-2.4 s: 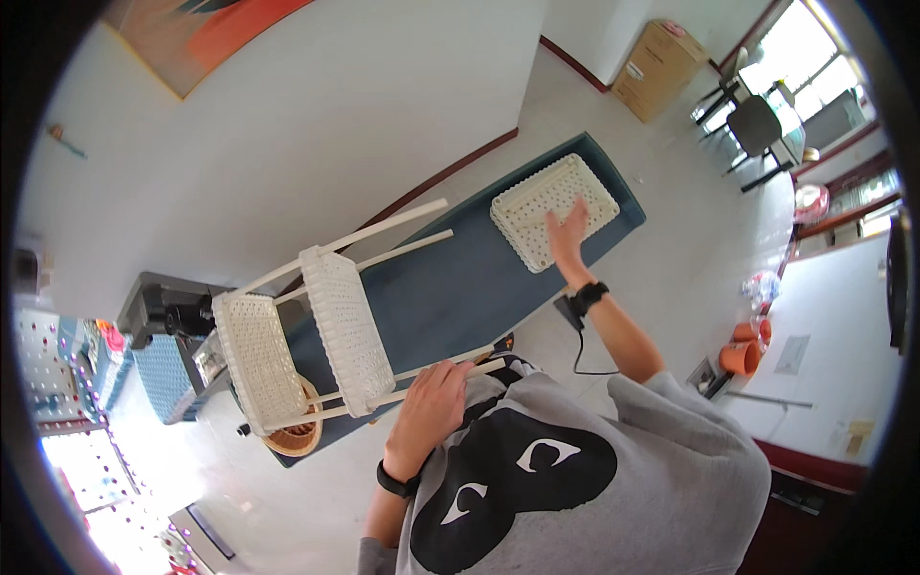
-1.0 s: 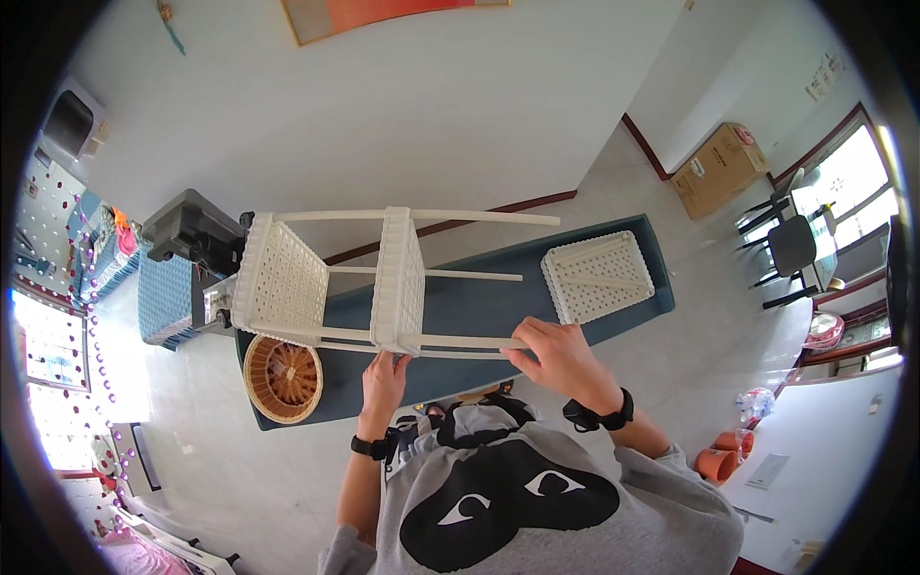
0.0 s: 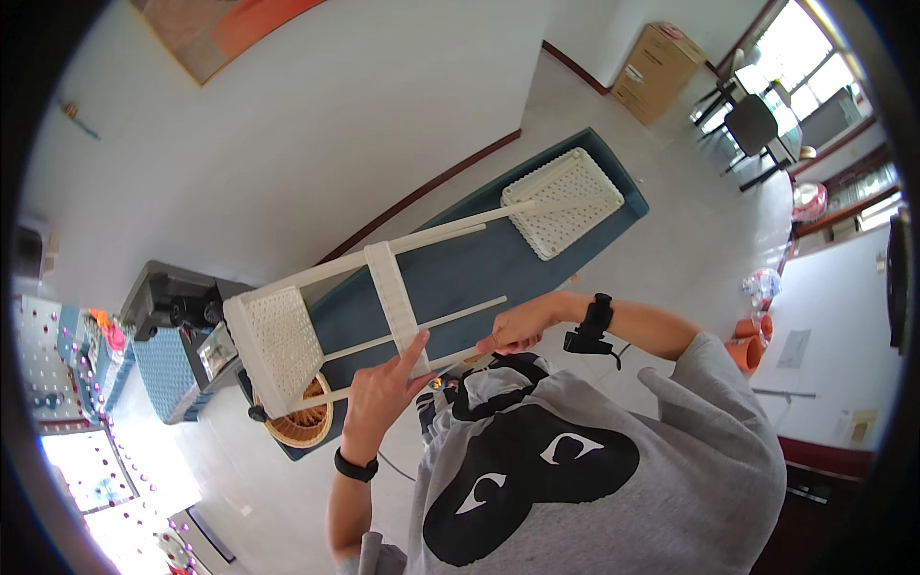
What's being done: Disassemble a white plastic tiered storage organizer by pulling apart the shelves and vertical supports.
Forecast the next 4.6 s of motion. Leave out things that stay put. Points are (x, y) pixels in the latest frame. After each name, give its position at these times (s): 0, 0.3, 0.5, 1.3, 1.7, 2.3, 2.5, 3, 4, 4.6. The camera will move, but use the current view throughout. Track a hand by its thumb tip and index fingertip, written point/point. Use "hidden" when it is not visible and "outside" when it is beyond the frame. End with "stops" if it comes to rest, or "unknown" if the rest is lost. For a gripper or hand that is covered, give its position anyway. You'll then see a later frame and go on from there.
white perforated tray with casters: (276, 349) (281, 341) (288, 339) (284, 340) (288, 344) (291, 345) (282, 348) (284, 290) (323, 315) (335, 323)
white perforated shelf tray: (397, 308) (399, 303) (406, 301) (404, 298) (410, 303) (417, 309) (419, 313) (412, 258) (438, 269) (452, 265)
white plastic support rod: (496, 342) (497, 343) (505, 336) (569, 258) hidden hidden hidden hidden hidden hidden
white plastic support rod: (463, 224) (466, 220) (473, 218) (469, 214) (480, 222) (485, 236) (482, 229) (508, 258) (532, 316) (550, 297)
white plastic support rod: (441, 237) (452, 241) (458, 240) (450, 238) (455, 238) (460, 252) (461, 222) (462, 157) (485, 176) (487, 170)
white plastic support rod: (463, 313) (474, 316) (481, 314) (475, 311) (478, 311) (480, 325) (487, 317) (472, 225) (484, 218) (495, 221)
white plastic support rod: (323, 398) (324, 393) (331, 390) (334, 390) (341, 393) (345, 395) (344, 408) (356, 359) hidden hidden
white plastic support rod: (303, 277) (308, 268) (315, 265) (314, 264) (320, 270) (330, 270) (323, 271) (334, 301) (374, 368) (385, 367)
white plastic support rod: (334, 275) (340, 275) (347, 272) (342, 272) (347, 271) (354, 277) (348, 250) (338, 190) (353, 215) (362, 217)
left hand: (432, 377)/(422, 329) (428, 375)/(419, 325) (440, 371)/(430, 319) (436, 366)/(426, 317) (444, 369)/(435, 322) (450, 379)/(423, 320) (458, 388)/(421, 330) (439, 354)/(426, 327) (476, 352)/(462, 304) (494, 341)/(474, 290)
right hand: (471, 347)/(516, 361) (492, 357)/(522, 335) (500, 349)/(526, 328) (572, 251)/(576, 247) (578, 197)/(573, 185) (462, 248)/(482, 248) (479, 236)/(499, 244) (472, 272)/(489, 270) (511, 333)/(531, 318) (540, 303)/(553, 291)

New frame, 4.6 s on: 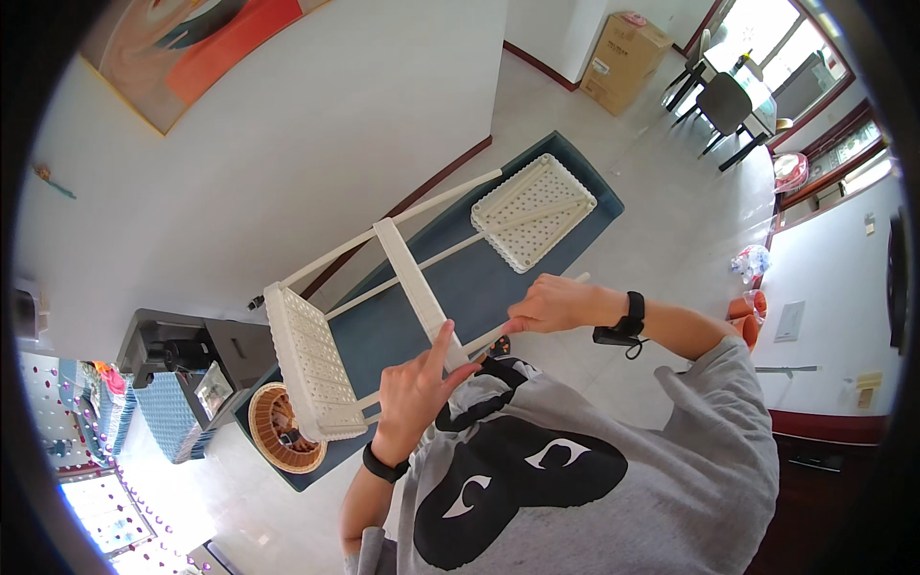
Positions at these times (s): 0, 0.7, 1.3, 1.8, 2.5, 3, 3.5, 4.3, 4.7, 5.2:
white perforated tray with casters: (315, 364) (298, 368) (284, 371) (252, 328) (282, 332) (281, 313) (300, 317) (305, 259) (300, 259) (323, 274)
white perforated shelf tray: (421, 295) (391, 303) (385, 309) (358, 283) (388, 275) (386, 264) (405, 279) (412, 241) (406, 245) (436, 253)
white plastic support rod: (447, 196) (412, 194) (431, 218) (464, 311) (487, 299) (568, 244) hidden hidden hidden hidden
white plastic support rod: (460, 246) (430, 231) (417, 190) (414, 192) (442, 179) (422, 164) (453, 189) (478, 261) (480, 309) (510, 318)
white plastic support rod: hidden hidden hidden (305, 279) hidden hidden hidden (351, 170) (342, 180) (370, 188)
white plastic support rod: (368, 401) (363, 416) (359, 429) hidden hidden hidden hidden (366, 228) (359, 217) (383, 222)
white plastic support rod: (328, 257) (300, 266) (281, 311) (299, 339) (328, 379) (331, 376) (336, 372) (373, 329) hidden hidden
left hand: (470, 367)/(443, 320) (435, 373)/(396, 326) (438, 404)/(411, 362) (391, 348)/(331, 310) (425, 343)/(412, 305) (399, 316)/(385, 282) (432, 339)/(379, 291) (391, 349)/(374, 326) (415, 330)/(396, 276) (451, 342)/(444, 287)
right hand: (515, 323)/(528, 308) (514, 214)/(507, 193) (408, 237)/(449, 226) (437, 331)/(463, 316) (472, 321)/(496, 294) (560, 242)/(567, 240) (519, 142)/(520, 134) (475, 263)/(500, 261) (471, 316)/(497, 314) (510, 330)/(534, 316)

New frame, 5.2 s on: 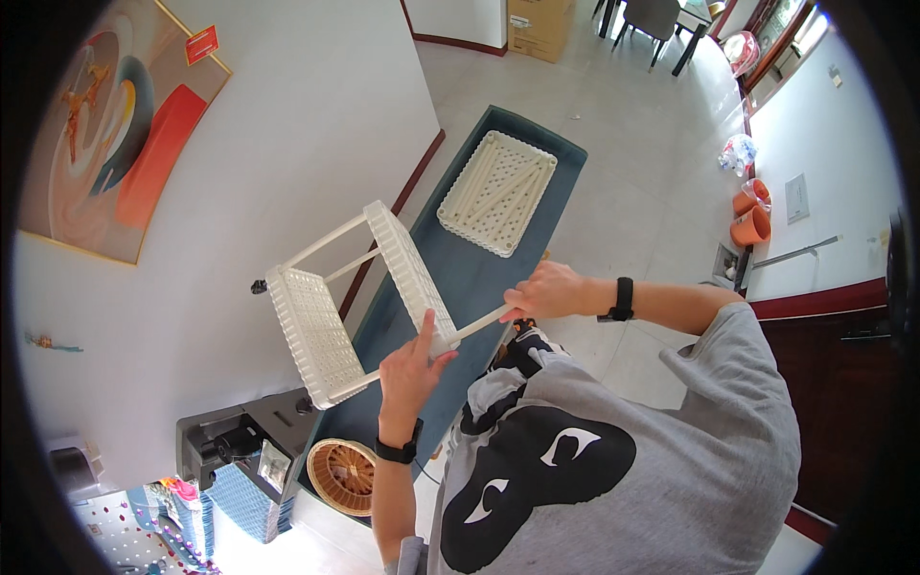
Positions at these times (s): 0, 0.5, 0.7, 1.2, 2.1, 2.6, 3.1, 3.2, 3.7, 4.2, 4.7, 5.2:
white perforated tray with casters: (316, 335) (337, 331) (316, 349) (330, 350) (326, 387) (261, 364) (282, 382) (285, 383) (308, 395) (306, 389) (283, 382) (306, 322)
white perforated shelf tray: (411, 275) (427, 261) (386, 274) (404, 278) (422, 306) (366, 277) (375, 296) (384, 307) (411, 321) (423, 330) (424, 331) (407, 268)
white plastic support rod: (506, 309) (531, 270) (568, 195) (494, 203) hidden hidden hidden hidden hidden hidden hidden hidden
white plastic support rod: (326, 240) (335, 232) (296, 260) (312, 267) (323, 293) (316, 321) (351, 385) (362, 398) (391, 413) (390, 418) (380, 441) (382, 372)
white plastic support rod: (351, 266) (369, 258) (334, 280) (338, 268) (317, 286) (252, 249) (291, 291) (301, 296) (329, 307) (339, 305) (343, 349) (364, 365)
white plastic support rod: hidden hidden hidden hidden (402, 367) (366, 353) (328, 335) (330, 333) (334, 331) (340, 327) (317, 270) (328, 231)
left hand: (456, 353)/(429, 305) (474, 336)/(433, 290) (432, 329)/(391, 293) (455, 345)/(428, 330) (481, 371)/(463, 373) (421, 364)/(411, 354) (423, 348)/(402, 355) (435, 361)/(415, 364) (454, 382)/(441, 385) (472, 390)/(446, 398) (464, 414)/(440, 421) (457, 379)/(439, 371)
right hand: (509, 321)/(529, 298) (543, 270)/(562, 256) (575, 188)/(589, 192) (500, 198)/(489, 188) (359, 270)/(347, 247) (369, 286)/(349, 272) (422, 349)/(383, 329) (440, 361)/(393, 341) (465, 377)/(438, 352) (424, 316)/(404, 278) (412, 346)/(408, 321) (422, 360)/(417, 336)

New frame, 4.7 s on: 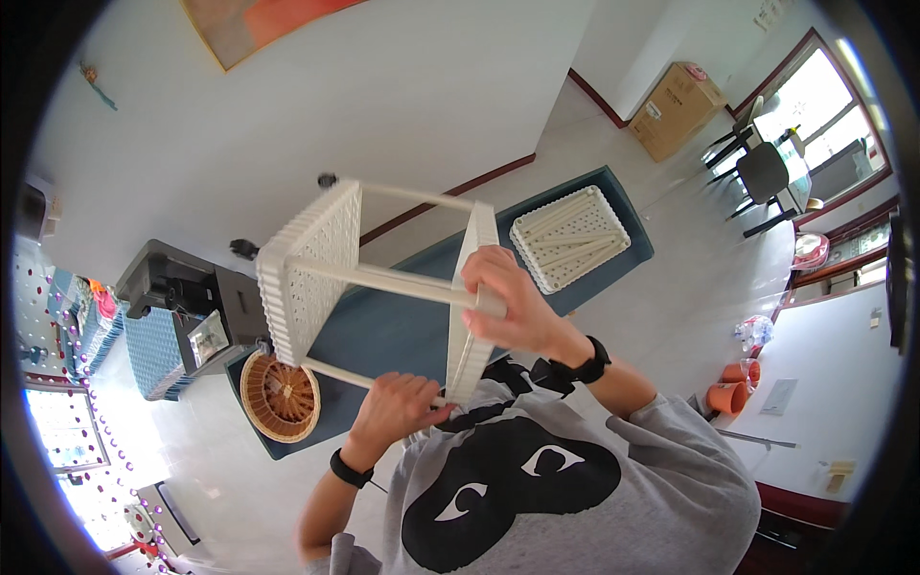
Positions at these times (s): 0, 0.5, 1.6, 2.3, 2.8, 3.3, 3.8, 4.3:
white perforated tray with casters: (309, 270) (363, 232) (382, 251) (373, 249) (372, 214) (339, 261) (343, 254) (342, 275)
white perforated shelf tray: (473, 309) (484, 247) (503, 266) (505, 293) (490, 234) (480, 270) (488, 285) (480, 321)
white plastic support rod: (367, 382) (402, 321) hidden (447, 305) (449, 222) (429, 239) (435, 251) (435, 252)
white plastic support rod: (388, 279) (391, 305) (433, 332) (399, 353) (394, 333) (390, 314) (401, 325) (406, 326)
white plastic support rod: (415, 196) (440, 171) (459, 185) (441, 207) (399, 274) (372, 327) (371, 336) (377, 361)
left hand: (449, 402)/(424, 396) (450, 367)/(438, 351) (467, 362)/(444, 352) (472, 374)/(452, 369) (463, 306)/(455, 270) (472, 344)/(449, 332) (468, 365)/(441, 356) (458, 386)/(446, 384)
right hand: (468, 315)/(478, 293) (444, 333)/(455, 310) (486, 355)/(489, 325) (500, 238)/(505, 210) (460, 302)/(468, 266) (467, 347)/(472, 311) (476, 358)/(478, 325) (482, 275)/(478, 264)

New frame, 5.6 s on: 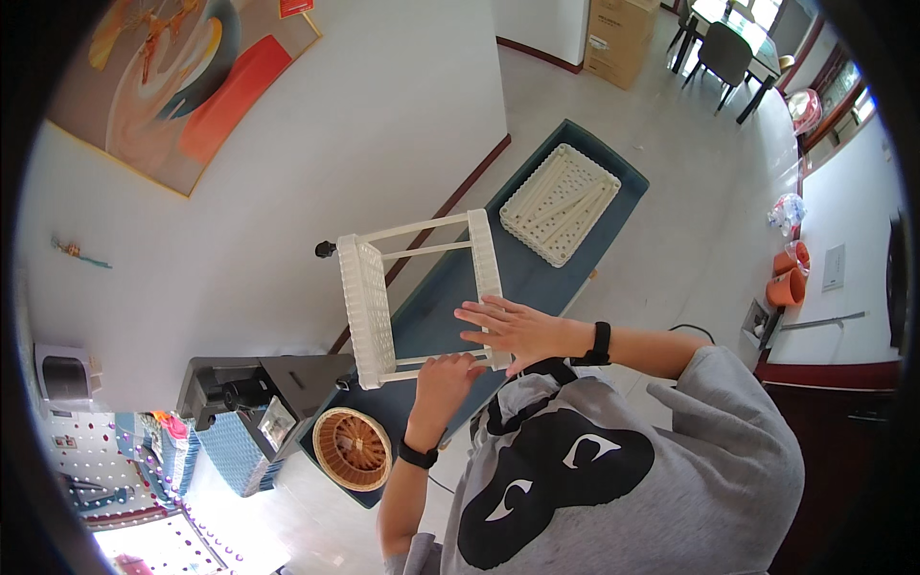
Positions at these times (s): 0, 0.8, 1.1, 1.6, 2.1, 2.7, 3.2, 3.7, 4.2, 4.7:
white perforated tray with casters: (367, 309) (361, 322) (341, 326) (333, 361) (331, 379) (418, 324) (354, 209) (394, 278) (414, 284) (389, 280)
white perforated shelf tray: (489, 286) (503, 302) (514, 337) (494, 301) (487, 286) (495, 284) stops
white plastic support rod: (414, 227) (407, 240) (358, 238) (294, 281) (298, 300) (450, 261) (445, 291) (484, 309) (499, 321) (518, 287)
white plastic support rod: (427, 250) (438, 271) (415, 264) (367, 277) (370, 293) (412, 213) (464, 126) (447, 197) (473, 203) (416, 183)
white plastic support rod: (428, 358) (431, 371) (432, 376) (419, 379) (422, 398) (499, 378) (468, 203) (466, 235) stops
left hand: (480, 369)/(471, 362) (475, 387)/(441, 384) (424, 374)/(393, 383) (365, 382)/(357, 404) (400, 415)/(390, 427) (516, 415)/(487, 419) (403, 350)/(340, 332) (399, 334)/(395, 321) (431, 340)/(423, 338) (373, 330)/(383, 334)
right hand: (514, 370)/(476, 330) (518, 375)/(504, 341) (534, 391)/(523, 354) (503, 349)/(499, 345) (493, 330)/(486, 316) (457, 247)/(460, 273) (501, 312)/(462, 292) (513, 296)/(500, 296) (513, 311)/(541, 307) (548, 276)/(569, 288)

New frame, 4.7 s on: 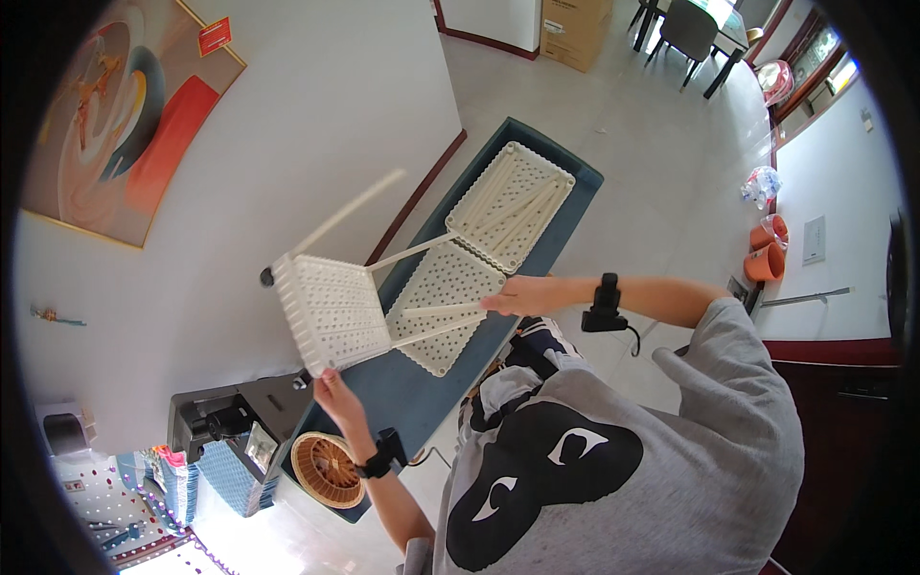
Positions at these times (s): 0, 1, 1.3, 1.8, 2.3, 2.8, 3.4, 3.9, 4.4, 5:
white perforated tray with casters: (333, 312) (341, 332) (329, 284) (361, 301) (361, 291) (350, 304) (385, 305) (347, 299) (375, 315) (335, 347)
white plastic support rod: (349, 210) (400, 262) (412, 301) (461, 326) (450, 317) (521, 236) hidden hidden hidden hidden
white plastic support rod: (411, 252) (375, 219) (345, 177) (374, 201) (374, 193) (323, 205) (403, 217) (419, 255) (474, 319) (532, 186)
left hand: (322, 365)/(335, 366) (389, 409)/(371, 400) (402, 393)/(368, 386) (401, 358)/(351, 339) (396, 351)/(379, 316) (374, 359)/(345, 329) (438, 370)/(422, 338) (363, 388)/(308, 387) (415, 369)/(383, 328) (379, 371)/(354, 361)
right hand: (492, 295)/(518, 303) (411, 262)/(437, 257) (422, 301)/(446, 283) (457, 327)/(478, 316) (457, 322)/(481, 299) (532, 231)/(542, 231) (417, 195)/(415, 178) (403, 279)/(415, 258) (448, 341)/(470, 325) (520, 191)/(522, 186)

